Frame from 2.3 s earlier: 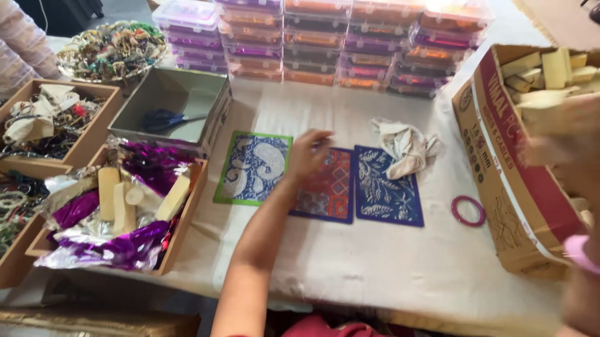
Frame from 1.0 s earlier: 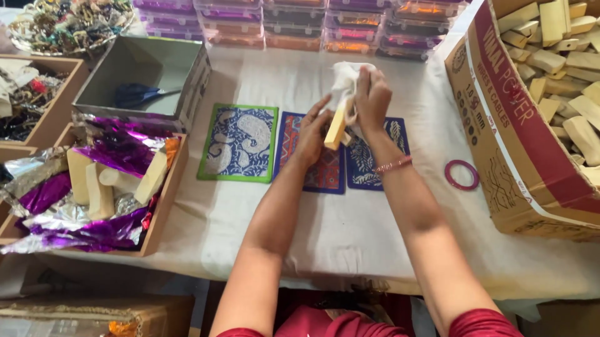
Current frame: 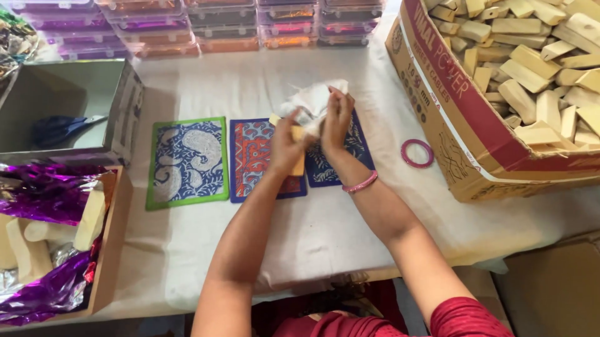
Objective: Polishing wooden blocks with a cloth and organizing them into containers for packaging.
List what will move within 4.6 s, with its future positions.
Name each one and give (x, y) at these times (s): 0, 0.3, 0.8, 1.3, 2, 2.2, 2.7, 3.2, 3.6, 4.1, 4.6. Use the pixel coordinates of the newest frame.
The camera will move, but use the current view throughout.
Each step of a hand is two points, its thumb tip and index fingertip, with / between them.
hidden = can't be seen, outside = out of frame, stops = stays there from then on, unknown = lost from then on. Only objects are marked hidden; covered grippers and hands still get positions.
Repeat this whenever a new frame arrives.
white polishing cloth: (312, 101) (262, 99) (275, 124) (290, 108) (320, 120) (313, 111) (317, 98) (296, 109) (296, 104) (296, 116) (289, 111)
pale wooden block: (289, 128) (273, 140) hidden hidden (276, 117) (270, 118) (302, 134) (279, 131) (282, 128) (275, 128) (287, 122)
pale wooden block: (298, 165) (298, 165) (298, 165) (298, 165) (298, 165) (278, 121) (305, 140) (282, 140) (283, 134) hidden hidden
left hand: (314, 133)/(297, 106) (248, 112)/(268, 100) (253, 115)/(265, 101) (273, 106)/(284, 97) (285, 107)/(287, 102) (276, 107)/(275, 104) (307, 121)/(309, 117) (285, 117)/(288, 111) (279, 108)/(292, 107) (268, 111)/(289, 105) (278, 107)/(297, 103)
right hand: (326, 97)/(324, 91) (259, 151)/(256, 125) (273, 146)/(275, 135) (292, 119)/(290, 104) (322, 99)/(323, 86) (300, 129)/(297, 109) (314, 107)/(315, 90) (300, 128)/(292, 114) (307, 121)/(297, 107) (286, 136)/(280, 122) (287, 132)/(283, 116)

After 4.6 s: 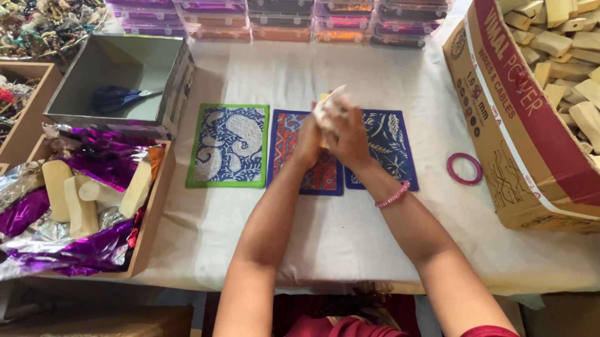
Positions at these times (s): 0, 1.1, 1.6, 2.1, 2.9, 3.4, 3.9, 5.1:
white polishing cloth: (329, 109) (354, 126) (360, 122) (333, 128) (341, 114) (336, 113) (331, 124) (349, 108)
pale wooden block: (323, 120) (308, 109) (318, 118) (300, 126) (300, 126) (300, 126) (300, 126) (315, 115)
pale wooden block: hidden (320, 130) (322, 121) (325, 113) (333, 141) (329, 142) (330, 135) (342, 160)
left hand: (315, 104)/(334, 102) (321, 111)/(304, 98) (315, 117)/(312, 98) (315, 111)/(315, 97) (324, 119)/(332, 101) (308, 113)/(330, 107) (297, 110)/(328, 104) (316, 127)/(309, 103)
right hand: (322, 129)/(321, 114) (365, 105)/(368, 91) (322, 140)/(327, 111) (321, 134)/(324, 121) (331, 131)/(335, 108) (330, 127)/(331, 113) (328, 135)/(323, 120) (349, 116)/(351, 104)

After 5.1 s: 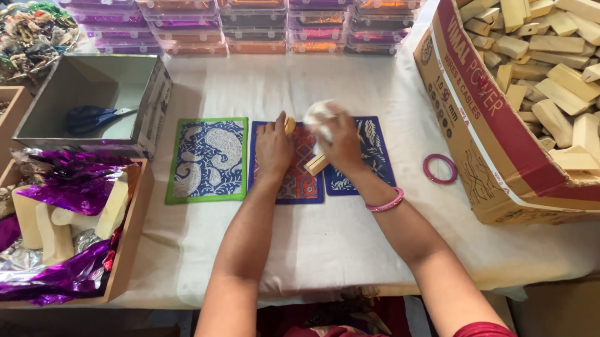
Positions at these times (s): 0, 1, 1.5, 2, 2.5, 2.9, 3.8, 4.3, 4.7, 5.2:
white polishing cloth: (322, 117) (297, 122) (321, 117) (301, 126) (316, 112) (331, 117) (357, 109) (320, 117) (343, 114) (308, 147)
pale wooden block: (289, 125) (293, 148) (299, 137) (294, 151) (306, 137) (310, 129) (330, 143) (312, 133) (323, 137) (302, 122)
left hand: (292, 136)/(283, 113) (289, 121)/(293, 108) (296, 121)/(303, 113) (302, 126)/(298, 114) (313, 132)/(314, 123) (312, 134)/(311, 123) (329, 141)/(321, 133) (317, 135)/(311, 124) (327, 153)/(320, 132) (295, 121)/(303, 109)
right hand: (321, 124)/(323, 113) (300, 147)/(294, 137) (322, 131)/(321, 111) (306, 139)/(305, 125) (317, 125)/(314, 114) (334, 118)/(331, 104) (349, 117)/(354, 101) (328, 125)/(324, 115) (344, 113)/(347, 104) (306, 154)/(300, 147)

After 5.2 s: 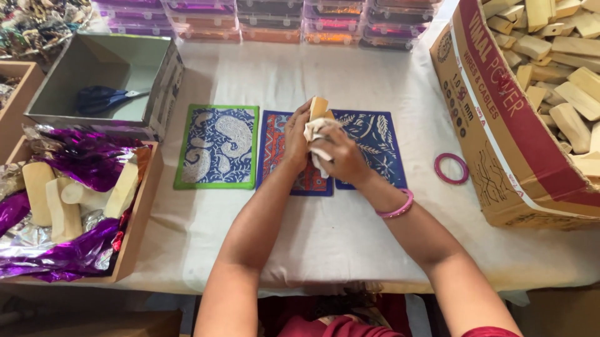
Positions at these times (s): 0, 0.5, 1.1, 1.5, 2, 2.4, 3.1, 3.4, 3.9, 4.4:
white polishing cloth: (321, 139) (364, 100) (322, 122) (366, 114) (327, 122) (326, 121) (337, 117) (364, 101) (349, 102) (333, 104)
pale wooden block: (318, 112) (331, 123) (311, 134) (301, 131) (297, 130) (297, 130) (297, 130) (297, 130) (315, 111) (317, 128)
pale wooden block: (334, 148) (337, 143) (341, 146) (344, 149) (319, 140) (317, 146) (320, 141) (344, 131) (326, 147) hidden
left hand: (309, 112)/(318, 101) (324, 122)/(329, 114) (305, 121)/(317, 114) (340, 134)/(336, 123) (316, 121)/(318, 103) (312, 117)/(330, 112) (306, 111)/(331, 111) (341, 127)/(343, 113) (316, 121)/(305, 99) (308, 105)/(315, 93)
right hand: (319, 146)/(313, 139) (357, 112)/(359, 107) (326, 138)/(317, 128) (378, 109)/(376, 97) (335, 135)/(327, 118) (322, 137)/(321, 116) (331, 130)/(334, 102) (365, 108)/(370, 92) (343, 120)/(348, 103) (328, 136)/(325, 112)

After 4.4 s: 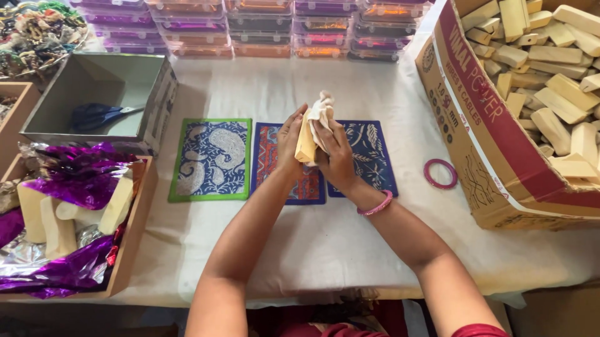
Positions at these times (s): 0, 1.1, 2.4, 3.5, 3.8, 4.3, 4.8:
white polishing cloth: (322, 114) (357, 111) (318, 130) (326, 144) (325, 133) (341, 133) (338, 129)
pale wooden block: (306, 139) (336, 151) (295, 133) (294, 124) (300, 144) (310, 126) (319, 124)
left hand: (299, 116)/(305, 104) (334, 162)/(337, 129) (294, 123)/(313, 123) (294, 120)/(282, 106) (307, 132)/(310, 115) (307, 126)/(317, 114) (316, 126)/(321, 109)
right hand: (319, 145)/(314, 123) (365, 115)/(359, 101) (318, 129)/(318, 116) (313, 137)/(324, 124) (321, 133)/(329, 110) (338, 119)/(339, 109) (333, 121)/(335, 109)

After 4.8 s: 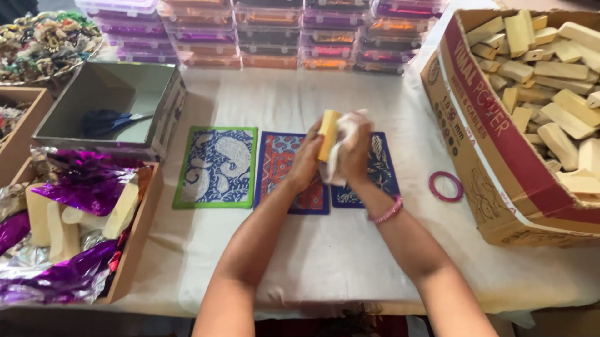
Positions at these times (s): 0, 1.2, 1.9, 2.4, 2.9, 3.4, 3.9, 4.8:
white polishing cloth: (345, 140) (351, 144) (311, 158) (321, 163) (316, 162) (328, 158) (324, 171) (338, 146)
pale wooden block: (328, 135) (332, 135) (307, 125) (310, 130) (310, 128) (317, 159) (303, 136) (314, 133)
left hand: (323, 138)/(329, 121) (333, 141)/(321, 112) (298, 127)/(316, 118) (303, 132)/(318, 126) (295, 130)/(314, 127) (309, 135)/(324, 129) (297, 133)/(286, 115) (334, 155)/(330, 129)
right hand: (340, 133)/(342, 121) (358, 126)/(371, 108) (301, 174)/(289, 152) (306, 167)/(302, 143) (299, 163)/(298, 135) (314, 141)/(320, 116) (319, 153)/(321, 131) (337, 131)/(337, 122)

